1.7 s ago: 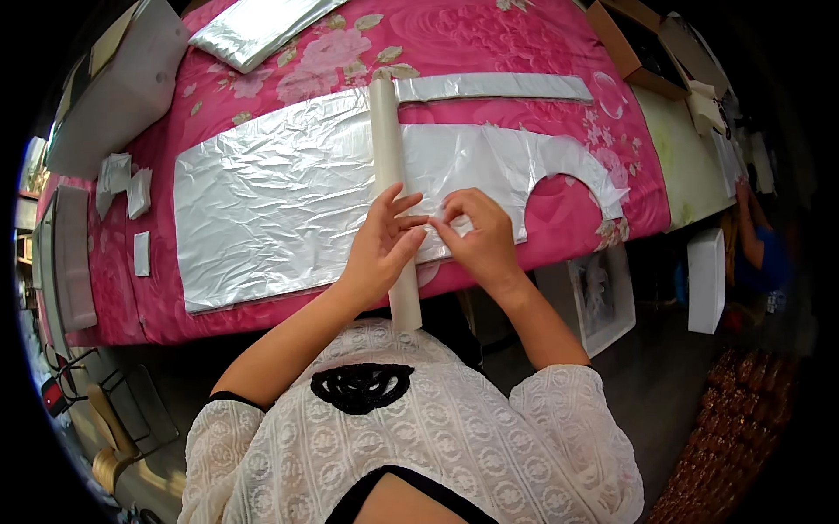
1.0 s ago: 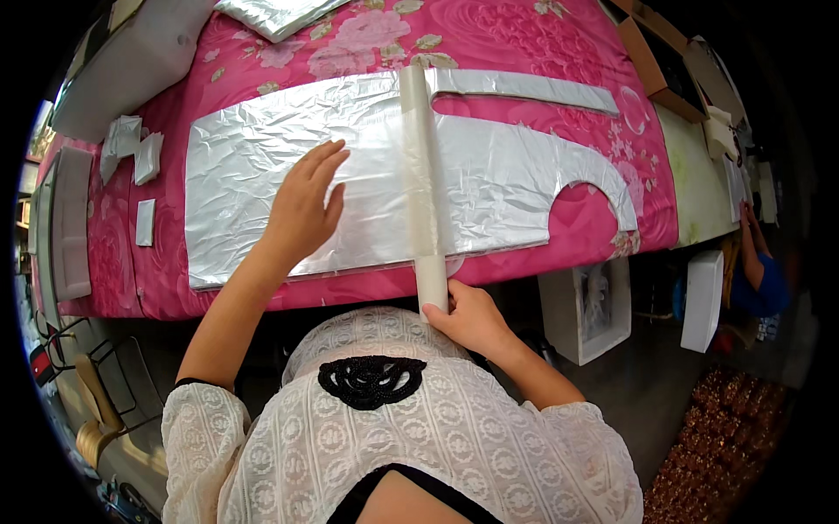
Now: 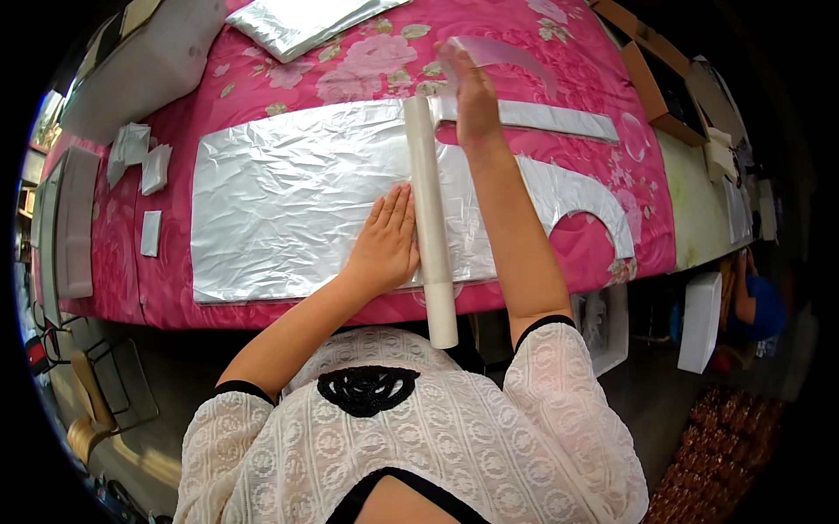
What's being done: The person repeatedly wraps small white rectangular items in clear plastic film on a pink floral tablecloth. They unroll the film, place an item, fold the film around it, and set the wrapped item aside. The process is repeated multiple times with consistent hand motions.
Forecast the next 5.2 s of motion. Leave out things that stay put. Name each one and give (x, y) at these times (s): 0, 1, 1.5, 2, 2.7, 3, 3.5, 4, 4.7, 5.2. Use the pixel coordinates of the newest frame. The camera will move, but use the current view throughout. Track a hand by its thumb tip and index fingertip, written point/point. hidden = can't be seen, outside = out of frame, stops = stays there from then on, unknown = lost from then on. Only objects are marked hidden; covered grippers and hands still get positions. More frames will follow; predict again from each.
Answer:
cream plastic tube: (429, 217) (342, 226) (219, 231) (221, 244) (308, 211) (319, 268) (319, 278) (320, 321) (356, 227) (361, 229)
clear plastic apron: (400, 170) (317, 217) (213, 207) (215, 202) (312, 176) (331, 238) (333, 244) (423, 185) (387, 188) (381, 192)
left hand: (411, 241)/(411, 195) (230, 285)/(216, 245) (238, 326)/(214, 306) (227, 344)/(262, 301) (323, 292)/(305, 259) (293, 330)/(324, 318) (298, 348)/(325, 332) (285, 387)/(302, 365) (355, 287)/(370, 250) (392, 330)/(396, 270)
right hand: (455, 62)/(435, 61) (303, 329)/(281, 301) (214, 263)/(201, 234) (187, 207)/(203, 191) (281, 236)/(301, 214) (360, 147)/(364, 141) (363, 166)/(364, 174) (488, 99)/(487, 102) (413, 103)/(416, 103) (391, 242)/(377, 210)

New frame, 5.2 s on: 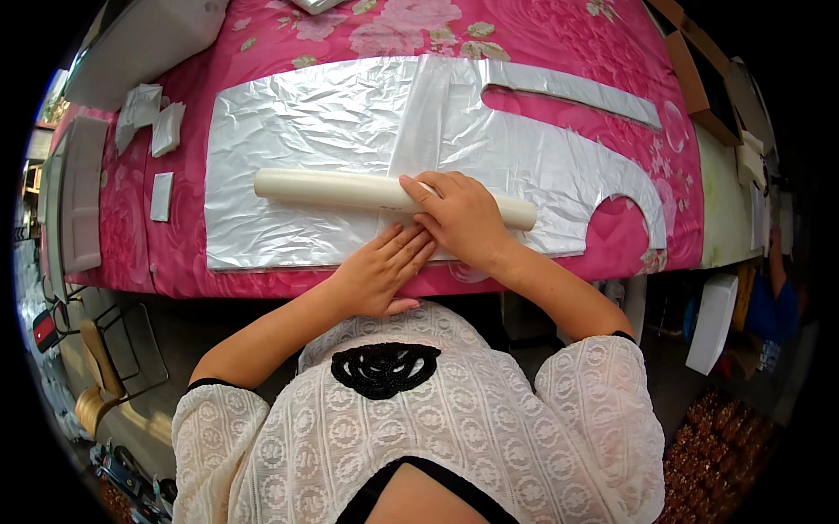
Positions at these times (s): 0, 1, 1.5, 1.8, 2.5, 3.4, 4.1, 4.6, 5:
cream plastic tube: (396, 194) (413, 87) stops
clear plastic apron: (418, 155) (411, 182) (412, 188) (413, 214) (412, 154) (415, 208) (413, 167) (421, 172) (345, 231)
left hand: (421, 303)/(429, 239) (404, 299)/(424, 258) (388, 279)/(409, 263) (388, 268)/(413, 248) (414, 212)/(408, 160) (390, 242)/(410, 205) (403, 185)/(383, 132) (438, 219)/(413, 150) (336, 298)/(351, 299)
right hand: (427, 209)/(414, 174) (441, 112)/(420, 85) (442, 241)/(408, 218) (438, 228)/(418, 207) (427, 171)/(435, 182) (438, 218)/(421, 212) (429, 169)/(437, 186) (458, 185)/(472, 173) (324, 236)/(325, 188)

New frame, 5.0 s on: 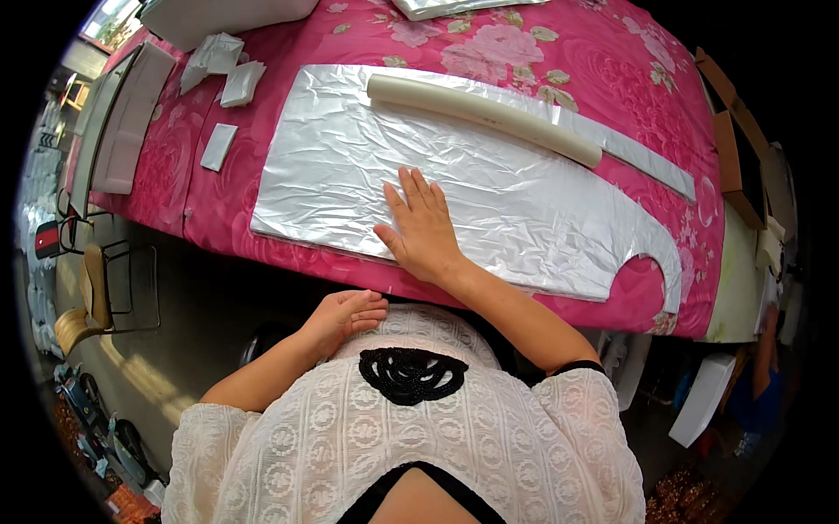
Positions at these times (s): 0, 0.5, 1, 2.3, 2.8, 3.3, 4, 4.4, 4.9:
cream plastic tube: (488, 113) (488, 113) (480, 134) (528, 216) (529, 208) (522, 215) (532, 215) stops
clear plastic apron: (400, 229) (230, 188) (223, 144) stops
clear plastic apron: hidden hidden hidden (495, 257) (445, 185) (475, 197) (498, 187) (514, 177) (461, 157)
left hand: (372, 290)/(383, 295) (226, 180)/(225, 180) (382, 191)/(391, 145) (505, 229)/(505, 233) (363, 178)/(365, 173) (467, 194)/(490, 164) (497, 226)/(508, 183) stops
right hand: (378, 228)/(390, 184) (372, 248)/(377, 228) (527, 194)/(540, 162) (476, 283)/(484, 258) (495, 299)/(526, 290) (491, 310)/(509, 307) (550, 121)/(536, 138) (671, 152)/(662, 137) (301, 142)/(323, 121)

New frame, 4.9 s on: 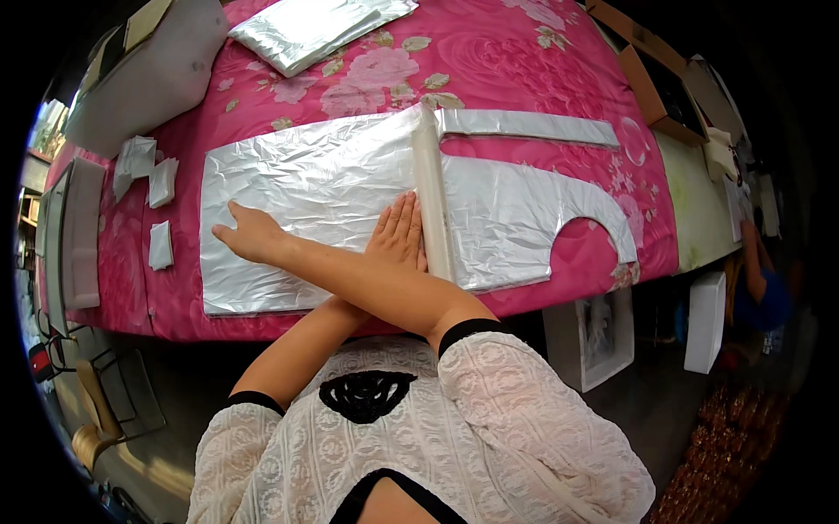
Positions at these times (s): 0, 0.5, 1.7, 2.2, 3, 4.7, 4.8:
cream plastic tube: (434, 225) (435, 226) (219, 247) (236, 250) (295, 247) (330, 345) (349, 323)
clear plastic apron: (354, 196) (367, 207) (217, 227) (231, 201) (297, 208) (457, 182) (423, 198)
left hand: (416, 246)/(412, 201) (419, 260)/(413, 201) (260, 340)/(215, 317) (282, 334)/(271, 307) (323, 325)/(310, 300) (286, 391)/(301, 375) (295, 366)/(301, 339)
right hand: (214, 233)/(230, 205) (445, 245)/(437, 211) (203, 248)/(204, 204) (199, 208)/(218, 183) (272, 213)/(288, 196) (511, 115)/(509, 118) (474, 116)/(472, 118)

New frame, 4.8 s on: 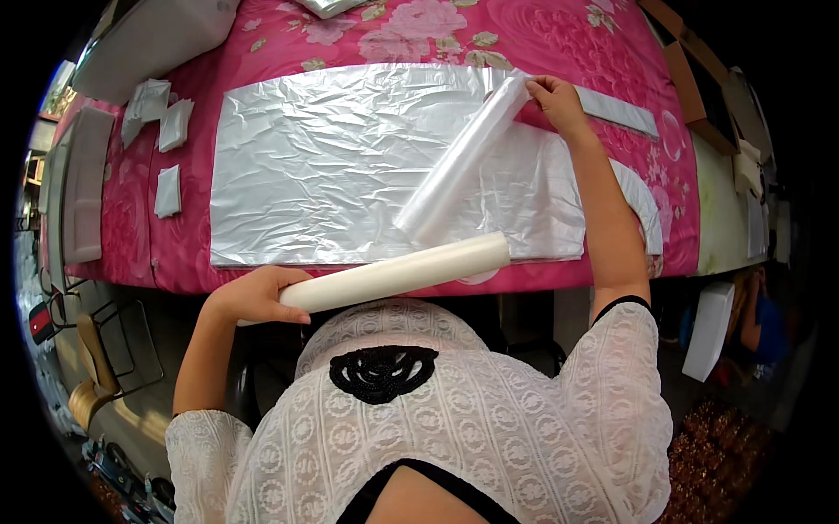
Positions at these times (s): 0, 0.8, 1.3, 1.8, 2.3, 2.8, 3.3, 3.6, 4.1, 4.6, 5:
cream plastic tube: (374, 280) (399, 200) (479, 153) (414, 84) stops
clear plastic apron: (461, 157) (411, 159) (405, 177) (405, 179) (404, 189) (403, 211) (404, 156) (404, 156) (407, 158) (405, 205) (394, 170)
left hand: (309, 323)/(317, 294) (415, 304)/(419, 240) (411, 294)/(419, 232) (410, 289)/(430, 258) (382, 285)/(396, 272) (380, 239)/(397, 210) (390, 195)/(377, 150) (416, 227)/(404, 173) (394, 195)/(401, 159) (379, 232)/(398, 206) (387, 188)/(366, 157)
right hand: (526, 82)/(523, 84) (415, 196)/(406, 163) (506, 182)/(502, 145) (432, 98)/(416, 70) (433, 235)/(407, 215) (431, 225)/(414, 211) (419, 172)/(427, 189) (420, 183)/(430, 172) (436, 180)/(415, 150) (428, 213)/(411, 204) (411, 176)/(420, 180)

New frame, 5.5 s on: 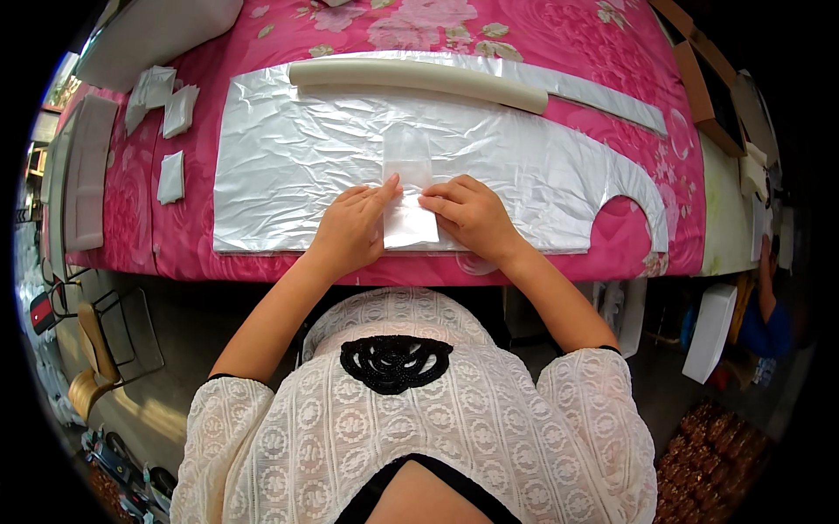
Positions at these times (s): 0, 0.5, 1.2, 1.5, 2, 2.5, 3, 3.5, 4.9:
cream plastic tube: (421, 76) (421, 76) (421, 76) (421, 76) (421, 76) (421, 76) (421, 76) (426, 148) (476, 174)
clear plastic apron: (409, 199) (408, 163) (415, 163) (414, 167) (325, 246) (274, 245) (173, 175) stops
left hand: (380, 225)/(399, 175) (392, 174)/(364, 135) (438, 196)/(409, 131) (431, 196)/(398, 132) (328, 290)/(336, 287) (255, 241)/(256, 228) (170, 156)/(160, 140) (423, 208)/(418, 148) (228, 172)/(231, 157)
right hand: (434, 213)/(426, 202) (423, 166)/(434, 177) (423, 177)/(437, 179) (440, 180)/(447, 163) (309, 262)/(311, 214) (318, 259)/(320, 248) (424, 144)/(421, 113) (451, 215)/(464, 171) (469, 278)/(498, 259)

